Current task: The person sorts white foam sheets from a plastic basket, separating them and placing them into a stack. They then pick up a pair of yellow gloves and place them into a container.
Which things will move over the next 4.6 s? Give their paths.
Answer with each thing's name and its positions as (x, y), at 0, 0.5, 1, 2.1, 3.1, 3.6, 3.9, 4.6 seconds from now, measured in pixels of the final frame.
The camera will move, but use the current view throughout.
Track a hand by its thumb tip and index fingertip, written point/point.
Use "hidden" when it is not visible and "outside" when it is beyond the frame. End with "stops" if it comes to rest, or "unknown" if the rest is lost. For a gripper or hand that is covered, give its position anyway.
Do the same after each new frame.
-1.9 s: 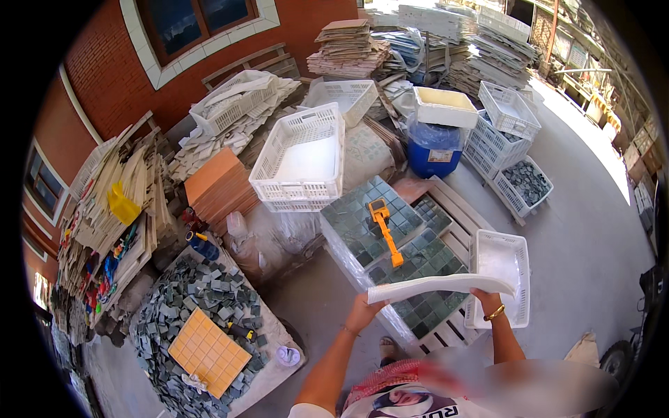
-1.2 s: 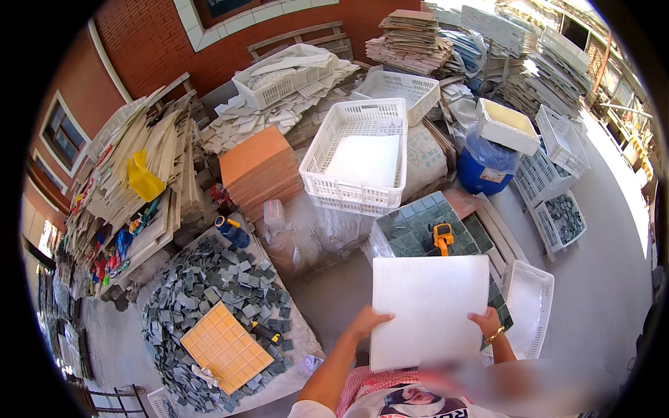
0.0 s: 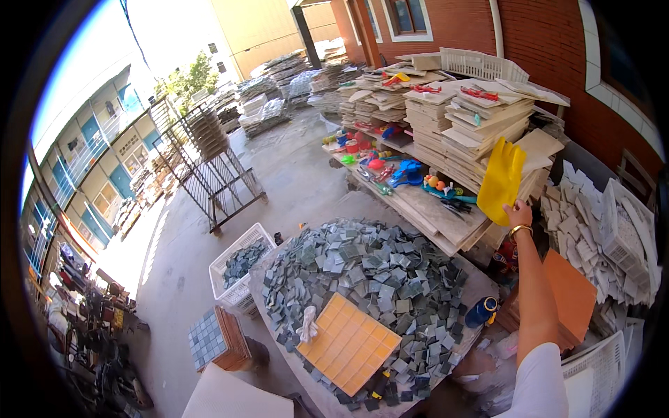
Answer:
stack of white mesh-textured sheets: (235, 402) outside outside outside hidden hidden hidden hidden
yellow rubber gloves: (502, 181) (491, 142) outside hidden outside outside outside hidden
right hand: (508, 203)/(518, 206) (516, 126)/(518, 123) (323, 416)/(329, 414) outside/(271, 417) outside outside outside unknown

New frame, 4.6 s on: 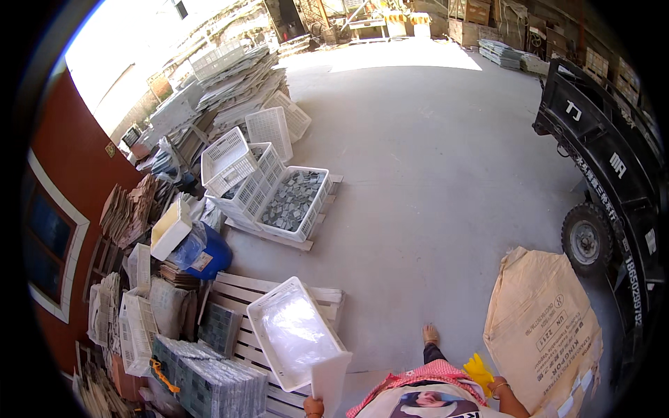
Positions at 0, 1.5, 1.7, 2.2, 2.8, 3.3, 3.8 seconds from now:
stack of white mesh-textured sheets: (329, 381) (312, 320) (314, 316) (272, 304) (198, 283) (179, 277) (198, 285)
yellow rubber gloves: (479, 373) (356, 187) (319, 178) (225, 195) (202, 178) (230, 177) (241, 175)
left hand: (320, 400)/(318, 400) (315, 326)/(316, 335) (319, 321)/(320, 331) (275, 309)/(274, 315) (198, 285)/(197, 294) (179, 275)/(179, 283) (201, 284)/(202, 288)
right hand: (485, 386)/(488, 383) (363, 184)/(363, 185) (328, 176)/(328, 177) (238, 189)/(237, 190) (208, 166)/(210, 169) (234, 173)/(240, 171) (245, 176)/(244, 179)

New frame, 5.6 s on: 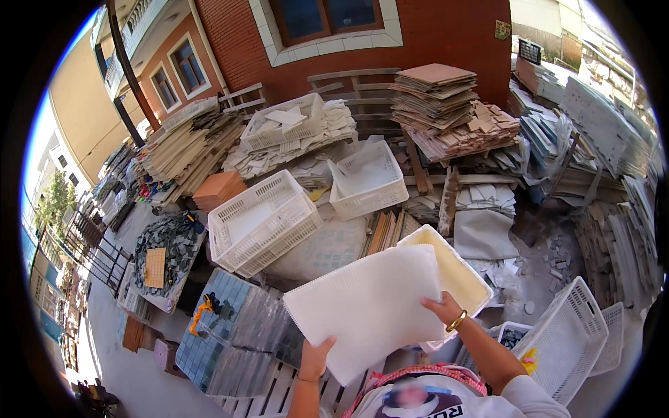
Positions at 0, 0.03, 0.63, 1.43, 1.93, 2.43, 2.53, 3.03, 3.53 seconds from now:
stack of white mesh-textured sheets: (368, 308) (370, 308) (373, 323) (366, 339) (369, 342) (363, 342) (352, 343) (336, 328) (358, 303)
thin white strand: hidden hidden hidden hidden hidden (480, 220) (529, 177) hidden hidden
left hand: (335, 339)/(326, 322) (337, 339)/(327, 322) (319, 349)/(311, 334) (311, 371)/(304, 360) (318, 371)/(309, 356) (315, 368)/(311, 361) (309, 366)/(307, 361) (304, 357)/(295, 341) (322, 330)/(319, 314)
right hand: (421, 302)/(418, 301) (424, 303)/(421, 301) (459, 301)/(457, 288) (442, 299)/(443, 298) (448, 299)/(449, 298) (506, 221)/(505, 230) (537, 202)/(535, 211) (485, 305)/(496, 281) (421, 312)/(423, 297)

